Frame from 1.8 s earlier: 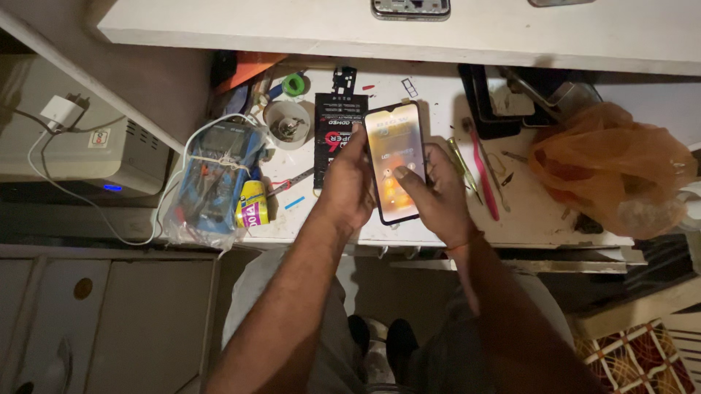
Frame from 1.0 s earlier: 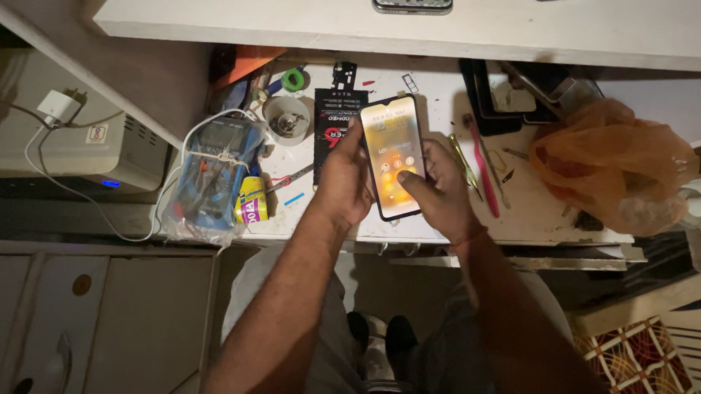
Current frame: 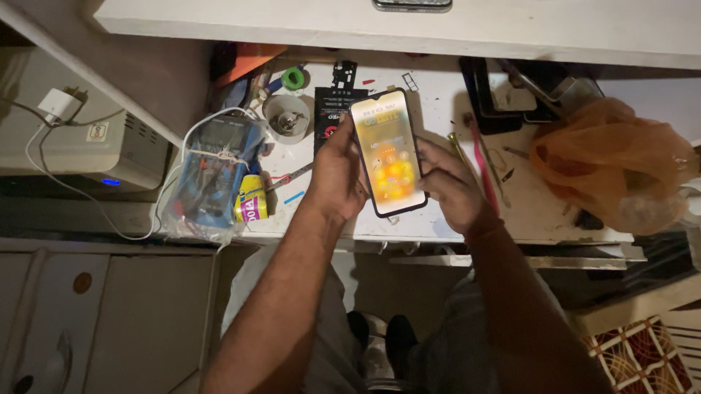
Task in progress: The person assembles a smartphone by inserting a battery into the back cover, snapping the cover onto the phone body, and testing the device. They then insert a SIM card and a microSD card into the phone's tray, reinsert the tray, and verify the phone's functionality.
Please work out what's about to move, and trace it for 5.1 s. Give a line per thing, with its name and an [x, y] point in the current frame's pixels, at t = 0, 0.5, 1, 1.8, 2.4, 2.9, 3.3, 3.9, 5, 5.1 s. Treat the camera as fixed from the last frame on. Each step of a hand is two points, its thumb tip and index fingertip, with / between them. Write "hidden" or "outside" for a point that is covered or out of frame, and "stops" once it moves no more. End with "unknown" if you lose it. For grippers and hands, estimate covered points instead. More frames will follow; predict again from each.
blue smartphone: [389, 153] [389, 154] [385, 152] [382, 145] [394, 153] [378, 145] [374, 143] [383, 145] [362, 147] [362, 148]
left hand: [346, 114]/[384, 114] [346, 116]/[381, 115] [343, 115]/[379, 112] [340, 112]/[377, 106] [352, 114]/[358, 89] [333, 111]/[342, 93] [323, 110]/[332, 91] [344, 119]/[348, 99] [292, 110]/[319, 105] [291, 111]/[322, 107]
right hand: [426, 183]/[406, 141] [427, 181]/[403, 140] [431, 171]/[415, 132] [402, 179]/[409, 126] [406, 190]/[403, 140] [415, 177]/[401, 141] [389, 172]/[400, 157] [390, 171]/[401, 156] [380, 188]/[391, 171] [380, 189]/[395, 171]

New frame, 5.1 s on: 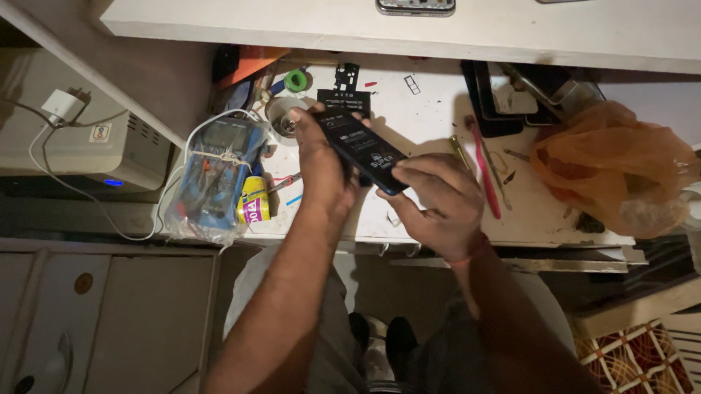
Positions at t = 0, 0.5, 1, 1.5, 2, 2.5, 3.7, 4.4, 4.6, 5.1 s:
blue smartphone: [364, 150] [389, 161] [385, 162] [375, 170] [368, 181] [396, 180] [435, 155] [433, 169] [433, 168] [404, 148]
left hand: [293, 113]/[324, 109] [335, 117]/[380, 127] [334, 118]/[377, 131] [349, 121]/[392, 130] [379, 133]/[419, 145] [395, 156]/[408, 160] [411, 159]/[421, 136] [433, 214]/[427, 141] [423, 211]/[416, 144] [412, 184]/[408, 147]
right hand: [382, 191]/[397, 173] [380, 202]/[403, 171] [388, 198]/[405, 181] [394, 202]/[402, 186] [400, 190]/[405, 182] [441, 159]/[450, 128] [460, 152]/[463, 136] [471, 156]/[472, 138] [471, 159]/[472, 136] [412, 81]/[411, 83]

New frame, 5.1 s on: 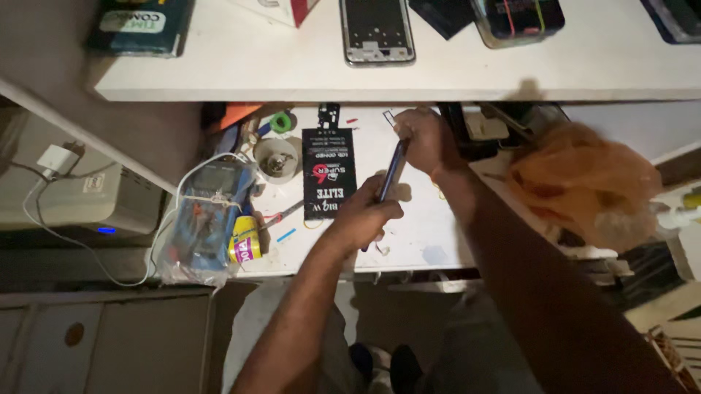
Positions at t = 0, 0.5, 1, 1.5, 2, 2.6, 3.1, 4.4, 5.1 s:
blue smartphone: [389, 177] [376, 172] [375, 171] [372, 170] [373, 177] [389, 177] [389, 179] [390, 181] [398, 191]
SIM card tray: [390, 118] [390, 118] [390, 116] [412, 176] [397, 186] [400, 176] [402, 178] hidden [431, 161]
left hand: [398, 211]/[393, 176] [391, 198]/[381, 172] [390, 194]/[382, 176] [387, 193]/[380, 177] [389, 199]/[376, 173] [393, 211]/[389, 178] [396, 213]/[386, 174] [402, 207]/[392, 178] [410, 213]/[413, 190]
right hand: [390, 115]/[390, 117] [379, 109]/[389, 106] [388, 121]/[394, 124] [413, 176]/[407, 177] [398, 183]/[393, 174] [405, 186]/[404, 178] [403, 188]/[403, 180] [405, 186]/[404, 179] [438, 173]/[440, 163]

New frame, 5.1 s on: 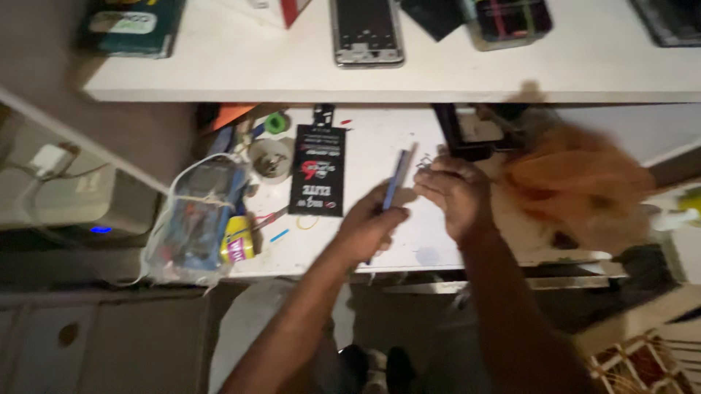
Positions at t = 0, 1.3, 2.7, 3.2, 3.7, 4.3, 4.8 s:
blue smartphone: [392, 192] [383, 191] [381, 178] stops
SIM card tray: [425, 162] hidden [410, 166] stops
left hand: [404, 214]/[408, 191] [394, 212]/[398, 199] [387, 207]/[380, 187] [386, 205]/[377, 178] stops
right hand: [433, 174]/[435, 164] [397, 193]/[398, 173] [422, 170]/[415, 166] [423, 167]/[411, 165] [426, 170]/[410, 166] stops

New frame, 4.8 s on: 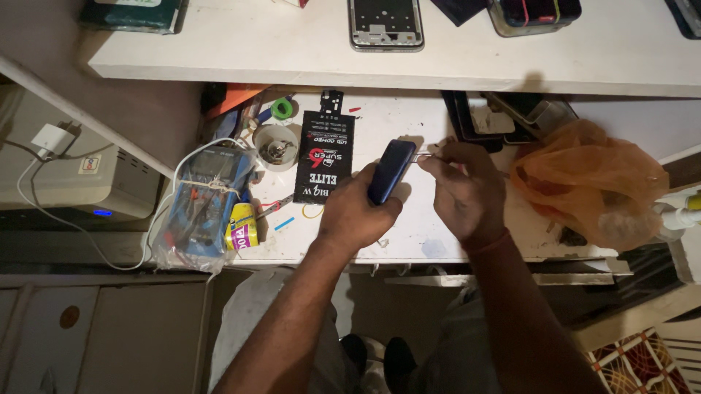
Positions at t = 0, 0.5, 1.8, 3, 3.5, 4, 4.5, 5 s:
blue smartphone: [391, 172] [392, 172] [388, 169] [420, 178] stops
black printed LCD package card: [325, 156] [325, 156] [325, 156] [328, 157] [328, 157] [406, 141] [436, 153] [422, 148]
left hand: [395, 200]/[382, 166] [400, 195]/[385, 168] [394, 195]/[384, 169] [324, 166]/[304, 161] [331, 191]/[298, 154] [388, 186]/[389, 159] [415, 196]/[418, 168] [413, 189]/[405, 160]
right hand: [437, 162]/[423, 156] [439, 162]/[424, 157] [440, 168]/[442, 160] [430, 172]/[431, 177] [424, 179]/[438, 184] [422, 181]/[440, 185] stops

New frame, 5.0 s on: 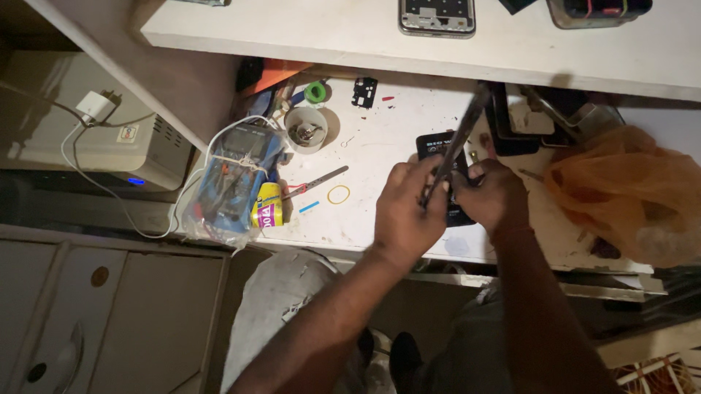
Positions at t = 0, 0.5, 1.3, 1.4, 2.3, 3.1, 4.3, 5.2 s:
blue smartphone: [446, 177] [455, 185] [436, 174] [433, 173] [456, 148] [402, 173] [409, 161] [387, 184]
black printed LCD package card: [457, 142] [433, 153] [400, 161] [398, 160] [387, 165] [381, 149] [385, 159] [401, 134]
left hand: [441, 184]/[436, 154] [427, 172]/[413, 144] [381, 201]/[366, 184] [381, 206]/[365, 182] [384, 215]/[367, 174] [389, 218]/[369, 173] [383, 210]/[367, 168] [374, 228]/[365, 191]
right hand: [450, 181]/[471, 185] [453, 176]/[469, 177] [445, 168]/[457, 175] [442, 166]/[453, 170] [474, 145]/[474, 149] [404, 172]/[420, 168] [424, 163]/[432, 152] [353, 163]/[367, 131]

